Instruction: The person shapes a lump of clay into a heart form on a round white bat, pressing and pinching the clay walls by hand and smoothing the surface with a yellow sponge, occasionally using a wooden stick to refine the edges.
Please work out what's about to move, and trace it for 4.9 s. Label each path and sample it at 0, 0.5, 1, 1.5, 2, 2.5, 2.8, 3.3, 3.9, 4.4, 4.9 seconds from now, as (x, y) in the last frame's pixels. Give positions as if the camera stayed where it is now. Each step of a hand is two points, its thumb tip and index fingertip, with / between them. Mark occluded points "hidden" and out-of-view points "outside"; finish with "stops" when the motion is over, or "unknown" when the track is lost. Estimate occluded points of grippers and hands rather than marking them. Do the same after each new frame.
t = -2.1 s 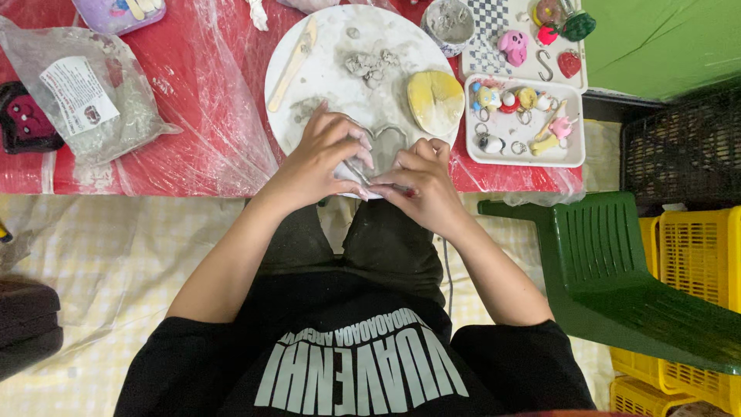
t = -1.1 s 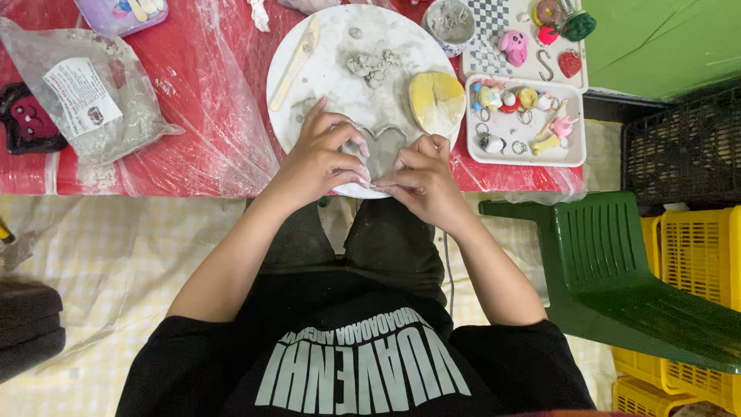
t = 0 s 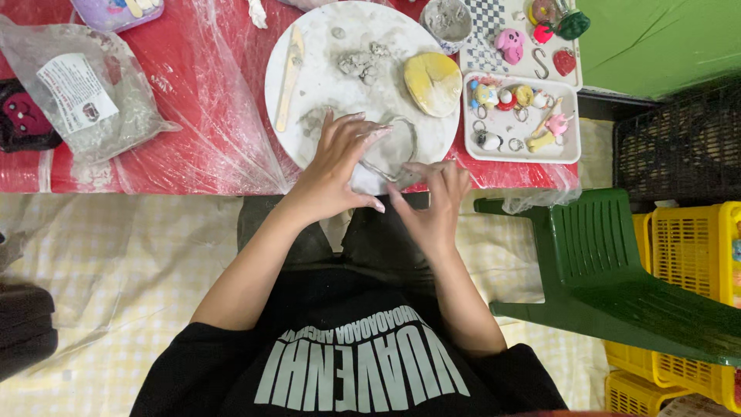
left hand: (378, 212)/(387, 129) (380, 216)/(388, 130) (381, 213)/(385, 131) (368, 174)/(371, 123) (358, 183)/(367, 164) (352, 180)/(359, 171) (351, 179)/(356, 171) (350, 182)/(356, 174) (350, 181)/(355, 171) (350, 187)/(358, 175) (356, 194)/(370, 164)
right hand: (386, 187)/(404, 164) (387, 189)/(393, 171) (384, 184)/(387, 172) (380, 187)/(385, 167) (392, 193)/(386, 170) (389, 191)/(379, 174) (386, 186)/(378, 179) (389, 184)/(382, 176) (388, 188)/(380, 175) (391, 190)/(383, 176) (401, 185)/(396, 152)

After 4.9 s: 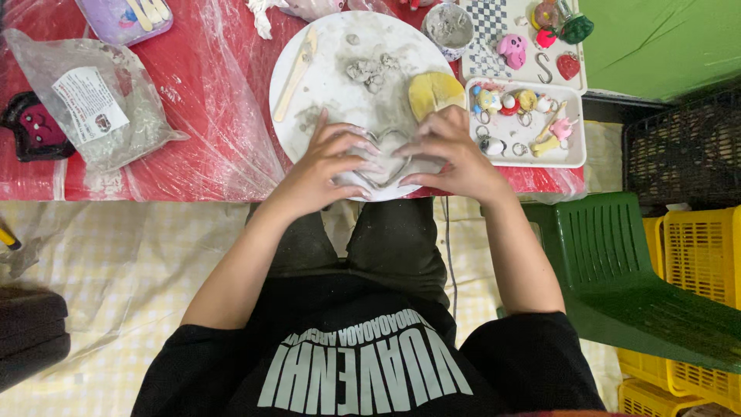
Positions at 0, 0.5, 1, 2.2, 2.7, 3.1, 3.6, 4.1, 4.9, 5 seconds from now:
heart-shaped gray clay dish: (380, 158) (397, 150) (411, 131) (411, 131) (411, 131) (411, 131) (411, 131) (416, 90) (420, 112) (421, 112)
round white pottery bat: (366, 105) (365, 107) (365, 107) (369, 113) (373, 122) (374, 118) (364, 113) stops
left hand: (361, 200)/(374, 170) (368, 168)/(373, 139) (342, 172)/(351, 149) (332, 141)/(324, 113) (343, 175)/(341, 145) (305, 150)/(301, 125) (376, 83)/(381, 63) (433, 38)/(432, 35) (446, 58)/(442, 68) (449, 61)/(444, 69)
right hand: (406, 190)/(400, 158) (451, 118)/(453, 101) (455, 158)/(458, 153) (361, 13)/outside unknown

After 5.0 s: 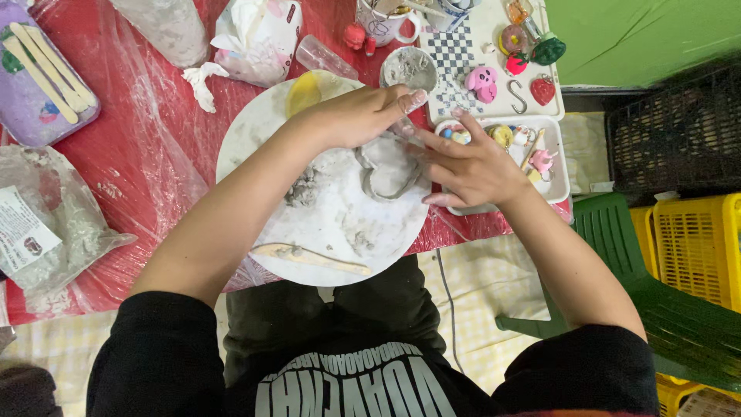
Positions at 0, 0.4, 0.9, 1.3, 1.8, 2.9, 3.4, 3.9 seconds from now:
heart-shaped gray clay dish: (390, 166) (391, 175) (391, 182) (391, 184) (389, 188) (361, 222) (352, 229) (352, 233)
left hand: (416, 98)/(414, 99) (428, 109)/(416, 115) (434, 114)/(417, 131) (436, 116)/(421, 133) (436, 122)/(418, 136) (373, 255)/(367, 210) (366, 252)/(344, 210) (365, 250)/(341, 208)
right hand: (419, 199)/(436, 168) (421, 206)/(439, 177) (429, 207)/(442, 180) (418, 212)/(424, 178) (437, 198)/(448, 181) (456, 239)/(453, 227) (397, 270)/(415, 254) (398, 264)/(410, 244)

